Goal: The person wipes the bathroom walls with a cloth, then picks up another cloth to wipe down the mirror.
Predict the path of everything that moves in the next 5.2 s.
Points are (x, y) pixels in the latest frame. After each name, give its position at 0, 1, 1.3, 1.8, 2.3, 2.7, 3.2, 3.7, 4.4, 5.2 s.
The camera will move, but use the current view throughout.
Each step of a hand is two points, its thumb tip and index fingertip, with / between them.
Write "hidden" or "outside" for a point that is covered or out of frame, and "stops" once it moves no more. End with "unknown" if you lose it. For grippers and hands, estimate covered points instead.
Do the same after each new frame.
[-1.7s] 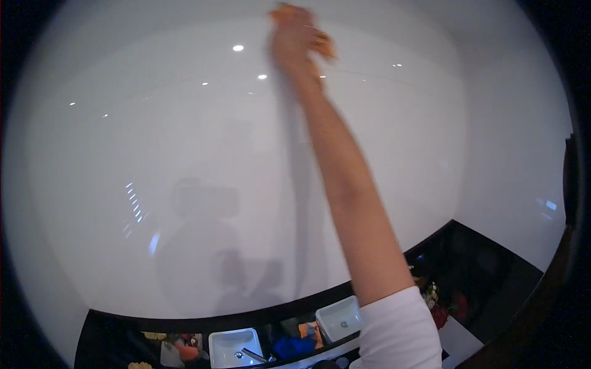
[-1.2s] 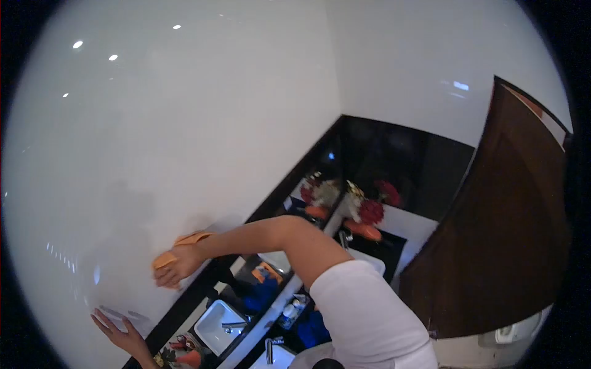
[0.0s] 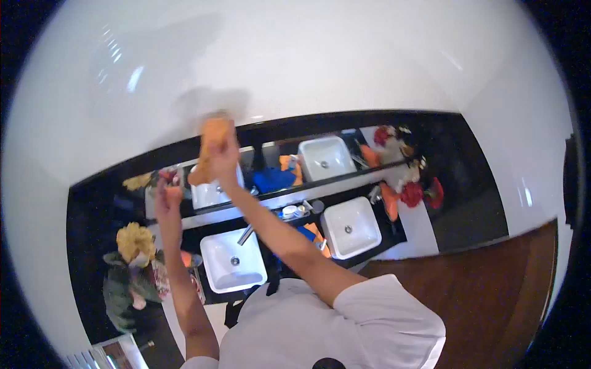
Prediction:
orange wiping cloth: (211, 146) (102, 171) (68, 187) (80, 139) (21, 165) (58, 184) (60, 256) (87, 288) (62, 312) (78, 341)
left hand: (175, 195)/(165, 180) (189, 306)/(188, 302) (189, 316)/(188, 313) (183, 309)/(183, 306) (192, 314)/(193, 311) (191, 319)/(191, 316) (205, 327)/(204, 325) (193, 307)/(193, 304) (202, 314)/(202, 310) (203, 320)/(203, 316)
right hand: (222, 140)/(236, 124) (96, 184)/(90, 178) (67, 183)/(67, 173) (79, 155)/(76, 153) unknown

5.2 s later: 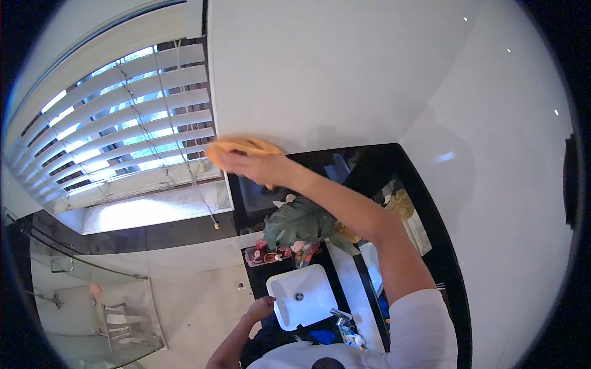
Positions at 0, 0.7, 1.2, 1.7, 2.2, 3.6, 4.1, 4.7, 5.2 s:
orange wiping cloth: (245, 149) (227, 173) (358, 121) (347, 136) (253, 92) (255, 264) (257, 281) (307, 272) (317, 279)
left hand: (272, 303)/(274, 301) (268, 305)/(271, 302) (256, 309)/(257, 307) (254, 313)/(256, 311) (268, 285)/(268, 284) (239, 251)/(257, 245) (243, 266)/(249, 261) (308, 270)/(304, 249) (324, 280)/(321, 263)
right hand: (237, 173)/(221, 160) (237, 177)/(236, 169) (355, 123)/(362, 112) (342, 136)/(343, 127) (262, 88)/(266, 69) (263, 286)/(264, 266) (299, 293)/(293, 277) (332, 316)/(332, 303) (326, 324)/(327, 312)

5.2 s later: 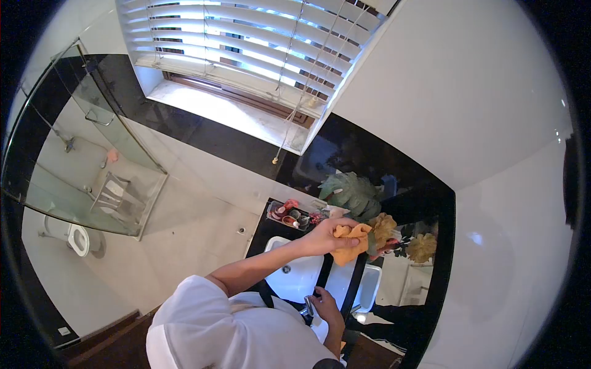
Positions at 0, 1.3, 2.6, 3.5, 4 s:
orange wiping cloth: (352, 242) (323, 156) (458, 170) (458, 187) (479, 176)
left hand: (359, 244)/(361, 231) (323, 161)/(327, 152) (447, 165)/(467, 167) (455, 198)/(461, 194) (468, 178)/(480, 178)
right hand: (310, 297)/(317, 288) (316, 324)/(322, 320) (300, 333)/(305, 329) (282, 349)/(285, 346) (275, 350)/(274, 347)

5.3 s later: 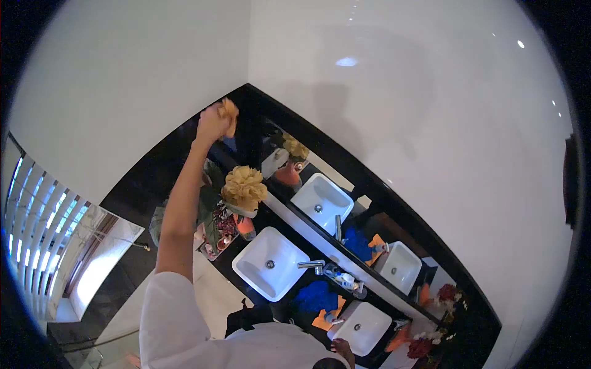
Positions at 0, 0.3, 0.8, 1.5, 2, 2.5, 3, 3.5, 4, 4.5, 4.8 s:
orange wiping cloth: (229, 113) (271, 96) (298, 98) (346, 131) (452, 234) (349, 38) (409, 116) outside (428, 238) (527, 236) hidden
left hand: (231, 118)/(224, 111) (275, 102)/(270, 95) (305, 108)/(300, 97) (350, 141)/(343, 128) (446, 236)/(454, 230) (353, 51)/(349, 36) (401, 122)/(397, 106) (450, 5)/(460, 1) (425, 245)/(441, 240) (379, 194)/(381, 163) (353, 165)/(336, 137)
right hand: (330, 341)/(330, 342) (330, 339)/(328, 341) (356, 326)/(353, 325) (371, 327)/(368, 327) (401, 320)/(397, 317) (424, 319)/(421, 316) (397, 297)/(394, 292) (386, 297)/(383, 293) (376, 300)/(366, 296) (528, 245)/(539, 232) unknown

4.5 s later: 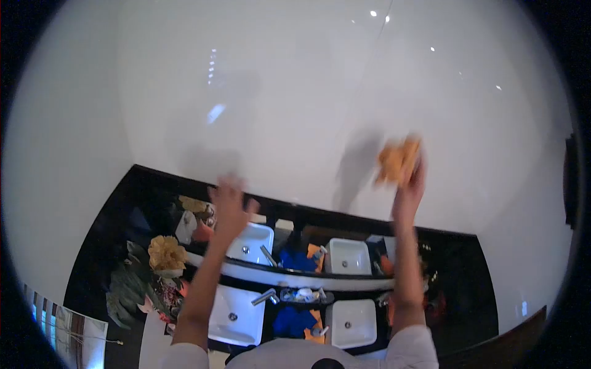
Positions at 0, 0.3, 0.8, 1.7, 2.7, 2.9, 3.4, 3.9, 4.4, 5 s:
orange wiping cloth: (397, 161) (377, 43) (323, 189) (183, 86) (259, 181) (247, 167) (182, 167) (128, 44) (116, 141) (121, 124)
left hand: (254, 206)/(244, 183) (232, 196)/(210, 180) (232, 196)/(208, 180) (231, 196)/(206, 181) (231, 198)/(207, 180) (231, 199)/(206, 180) (232, 199)/(207, 181) (231, 199)/(207, 181) (228, 197)/(215, 184) (230, 201)/(208, 182)
right hand: (402, 166)/(411, 151) (381, 38)/(386, 20) (332, 202)/(326, 188) (191, 103)/(185, 87) (268, 189)/(258, 184) (254, 167)/(250, 162) (190, 167)/(187, 164) (128, 53)/(126, 44) (123, 147)/(120, 141) (134, 122)/(123, 115)

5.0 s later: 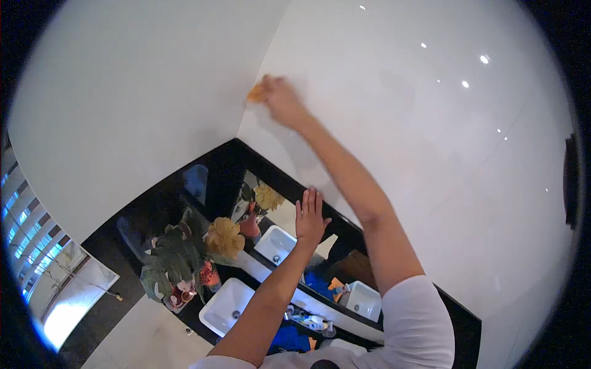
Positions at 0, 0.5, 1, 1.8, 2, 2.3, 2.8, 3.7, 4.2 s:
orange wiping cloth: (258, 92) (285, 124) (324, 142) (408, 270) (410, 274) (330, 263) (397, 297) (415, 291) (450, 252)
left hand: (330, 218)/(318, 192) (330, 218)/(318, 192) (327, 227)/(317, 199) (260, 310)/(254, 299) (258, 313)/(252, 304) (278, 298)/(279, 298) (290, 296)/(294, 301) (333, 294)/(334, 298) (291, 317)/(289, 316)
right hand: (274, 99)/(265, 84) (288, 132)/(284, 128) (318, 133)/(315, 126) (409, 259)/(406, 259) (411, 268)/(414, 267) (328, 266)/(325, 257) (407, 296)/(404, 290) (420, 288)/(416, 279) (446, 259)/(448, 248)

